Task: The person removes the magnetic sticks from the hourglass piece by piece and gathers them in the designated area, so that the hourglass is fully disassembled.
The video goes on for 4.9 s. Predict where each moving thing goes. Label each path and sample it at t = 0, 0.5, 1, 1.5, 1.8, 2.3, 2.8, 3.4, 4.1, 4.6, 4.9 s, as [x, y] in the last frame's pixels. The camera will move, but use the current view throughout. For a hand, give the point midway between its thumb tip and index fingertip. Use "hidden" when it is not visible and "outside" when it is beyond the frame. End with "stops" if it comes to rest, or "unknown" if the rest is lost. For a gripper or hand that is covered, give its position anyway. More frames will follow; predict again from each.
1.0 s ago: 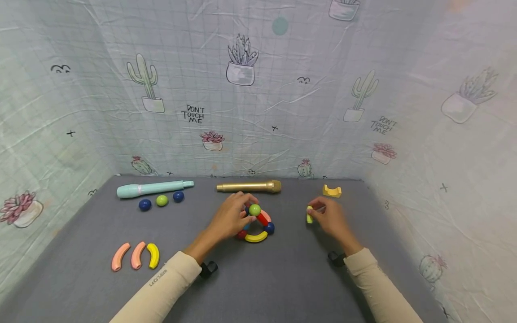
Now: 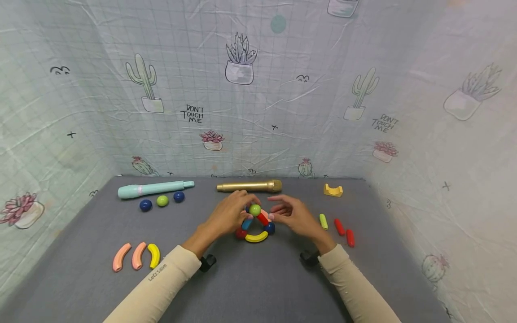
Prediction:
lime green magnetic ball: [255, 210] [255, 210] [256, 211] [254, 210] [248, 205] [186, 197] [133, 201] [133, 205] stops
left hand: [255, 213] [255, 214] [256, 213] [254, 211] [248, 208] [186, 199] [132, 203] [130, 203] [213, 216] [242, 233] [243, 234]
right hand: [267, 209] [250, 215] [251, 216] [252, 215] [251, 215] [251, 215] [251, 215] [251, 215] [254, 215] [262, 226] [261, 224]

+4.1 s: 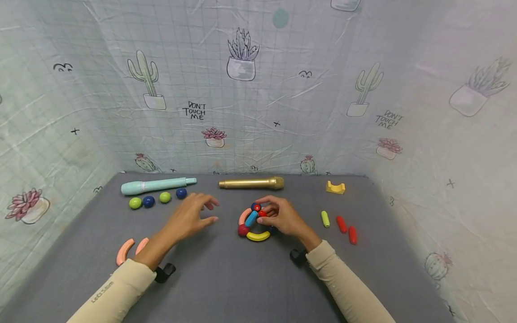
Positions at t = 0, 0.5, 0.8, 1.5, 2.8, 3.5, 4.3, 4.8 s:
short red magnetic stick: [263, 214] [264, 217] [265, 216] [299, 211] [325, 217] stops
short red magnetic stick: [258, 207] [258, 207] [258, 207] [258, 207] [259, 209] [283, 207] [314, 214] [319, 217]
left hand: [215, 213] [244, 230] stops
right hand: [256, 213] [264, 223] [263, 221] [299, 215] [255, 212] [280, 205] [307, 211] [251, 215]

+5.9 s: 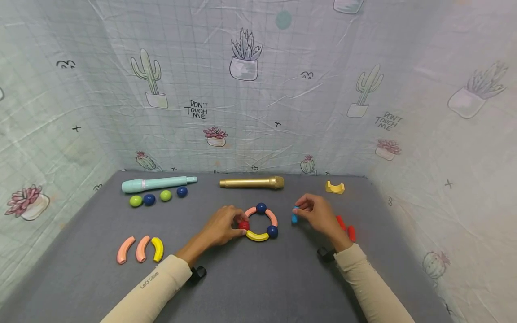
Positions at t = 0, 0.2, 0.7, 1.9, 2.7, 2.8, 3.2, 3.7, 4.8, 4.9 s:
short light blue magnetic stick: [294, 216] [307, 219] [315, 216] stops
curved yellow magnetic stick: [258, 237] [258, 237] [258, 237] [254, 238] [246, 240] [235, 240] [190, 240] hidden hidden [172, 248]
dark blue magnetic ball: [272, 231] [272, 231] [272, 231] hidden [265, 232] [265, 233] [265, 233] [254, 235] [211, 215] [201, 209]
curved pink magnetic stick: [271, 216] [271, 216] [271, 216] hidden [274, 226] [274, 225] [276, 221] [268, 231] [250, 240] [250, 241]
dark blue magnetic ball: [261, 207] [261, 207] [261, 207] [265, 207] [272, 208] [272, 207] [272, 207] [272, 215] [266, 234] [267, 234]
curved pink magnetic stick: [250, 211] [250, 211] [250, 211] [254, 205] [260, 202] [260, 202] [259, 202] [262, 205] hidden hidden
red magnetic ball: [243, 225] [243, 225] [243, 225] [243, 225] [243, 225] [243, 225] [246, 206] [248, 205] [263, 210] [263, 210]
left hand: [245, 229] [245, 229] [246, 229] [246, 217] [250, 241] [238, 240] [194, 240] [196, 236] [215, 219] [204, 214]
right hand: [293, 209] [303, 211] [274, 220] [256, 235] [264, 232] [265, 226] [272, 219] [268, 223] [261, 239] [262, 239]

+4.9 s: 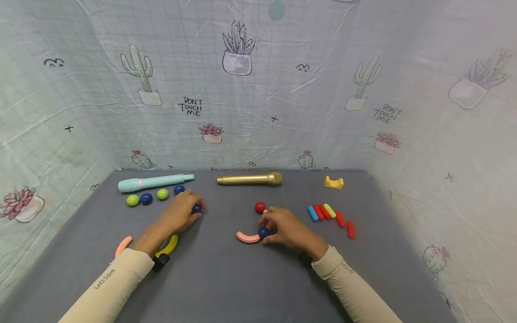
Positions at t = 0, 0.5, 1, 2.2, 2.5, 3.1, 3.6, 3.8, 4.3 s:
dark blue magnetic ball: [197, 208] [171, 198] hidden [172, 198] stops
curved pink magnetic stick: [247, 239] [243, 238] [243, 238] [243, 236] [217, 234] [194, 243] [174, 251] stops
dark blue magnetic ball: [264, 231] [260, 235] [260, 236] [259, 238] [257, 237] [252, 235] [245, 234] [243, 233] [220, 212]
curved pink magnetic stick: hidden hidden [269, 222] [270, 227] [270, 228] [266, 230] [261, 234] [259, 235] [253, 233]
red magnetic ball: [260, 207] [263, 209] [262, 210] [267, 212] [269, 213] [271, 216] [269, 219] [269, 221] [267, 224]
left hand: [200, 212] [173, 202] [196, 204] [247, 237] [220, 237] [189, 240] [247, 239] [249, 237] [224, 216]
right hand: [259, 237] [258, 239] [262, 226] [263, 231] [264, 229] [264, 226] [263, 227] stops

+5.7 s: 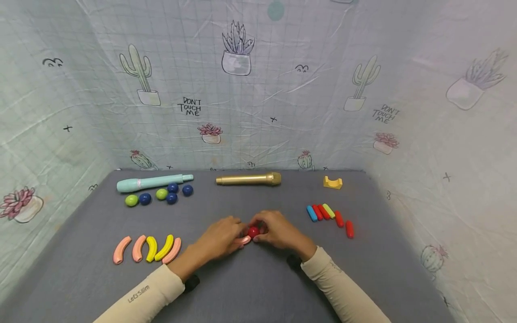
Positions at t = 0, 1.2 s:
curved pink magnetic stick: [243, 240] [185, 251]
red magnetic ball: [253, 231] [198, 198]
left hand: [243, 241] [189, 253]
right hand: [250, 235] [194, 199]

